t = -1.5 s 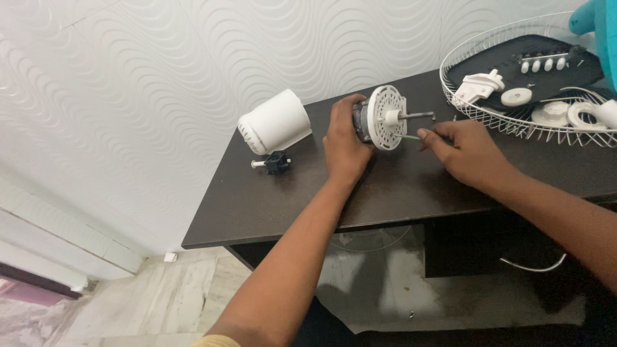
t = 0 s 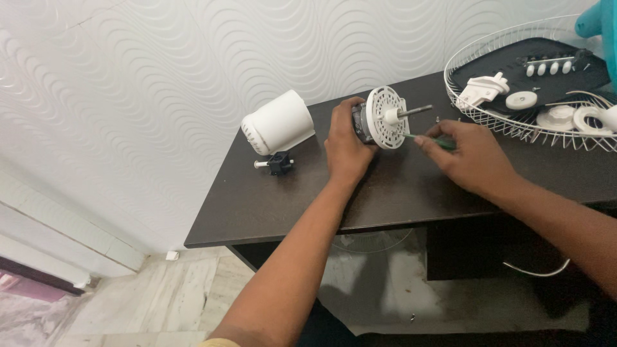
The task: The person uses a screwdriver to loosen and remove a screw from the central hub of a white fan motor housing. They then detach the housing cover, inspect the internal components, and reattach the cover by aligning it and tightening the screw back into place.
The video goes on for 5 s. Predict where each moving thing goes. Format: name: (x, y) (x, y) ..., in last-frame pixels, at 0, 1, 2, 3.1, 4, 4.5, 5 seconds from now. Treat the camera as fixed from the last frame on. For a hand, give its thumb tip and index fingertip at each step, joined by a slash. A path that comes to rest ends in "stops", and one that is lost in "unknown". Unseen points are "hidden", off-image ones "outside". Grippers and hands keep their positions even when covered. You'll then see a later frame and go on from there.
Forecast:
green screwdriver: (436, 142) (434, 143) (412, 141) (411, 139) (408, 140) (411, 138) (415, 138)
right hand: (422, 140)/(428, 138) (421, 148)/(429, 140) (418, 134)/(409, 151) (411, 132)/(411, 138) (416, 149)/(417, 143) (420, 130)/(419, 149) (412, 142)/(415, 147)

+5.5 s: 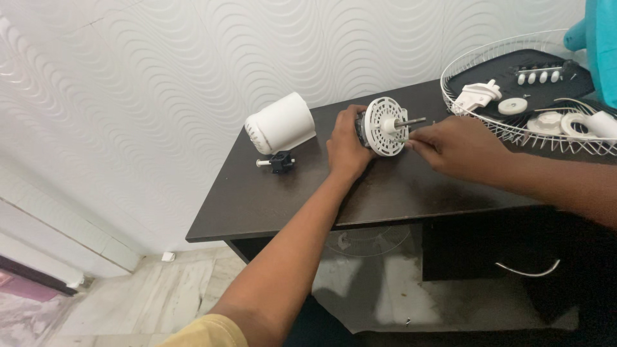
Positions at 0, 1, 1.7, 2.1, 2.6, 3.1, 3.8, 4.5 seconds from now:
fan motor with white perforated cover: (382, 127) (382, 129) (344, 111) (346, 113) (349, 113) (362, 115) stops
green screwdriver: (408, 142) (414, 145) (418, 146) (408, 157) stops
small metal screw: (434, 121) hidden hidden hidden hidden hidden hidden (381, 91)
left hand: (384, 147)/(364, 111) (383, 148)/(367, 112) (369, 129)/(330, 116) (370, 131)/(335, 110) (374, 132)/(339, 106) (378, 135)/(349, 107) (376, 140)/(350, 109) (376, 133)/(345, 109)
right hand: (409, 147)/(417, 146) (418, 138)/(411, 151) (421, 150)/(432, 144) (432, 127)/(429, 127) (413, 139)/(405, 137) (419, 139)/(409, 133) (411, 134)/(414, 126) (388, 99)/(385, 87)

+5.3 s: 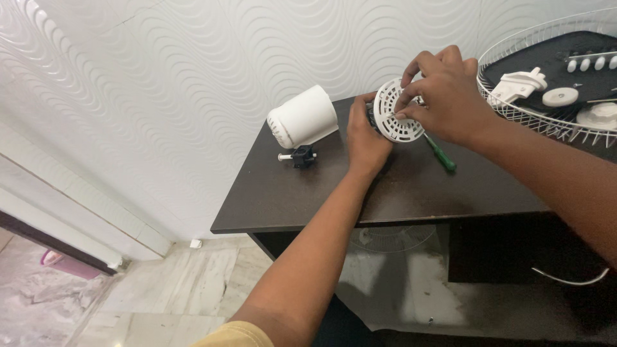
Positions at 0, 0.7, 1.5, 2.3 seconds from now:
green screwdriver: (442, 154) (442, 154) (444, 154) (431, 105)
left hand: (402, 120)/(377, 96) (405, 123)/(379, 97) (408, 133)/(380, 101) (404, 132)/(384, 92)
right hand: (399, 122)/(403, 115) (398, 125)/(405, 115) (442, 170)/(466, 152) (450, 110)/(441, 97)

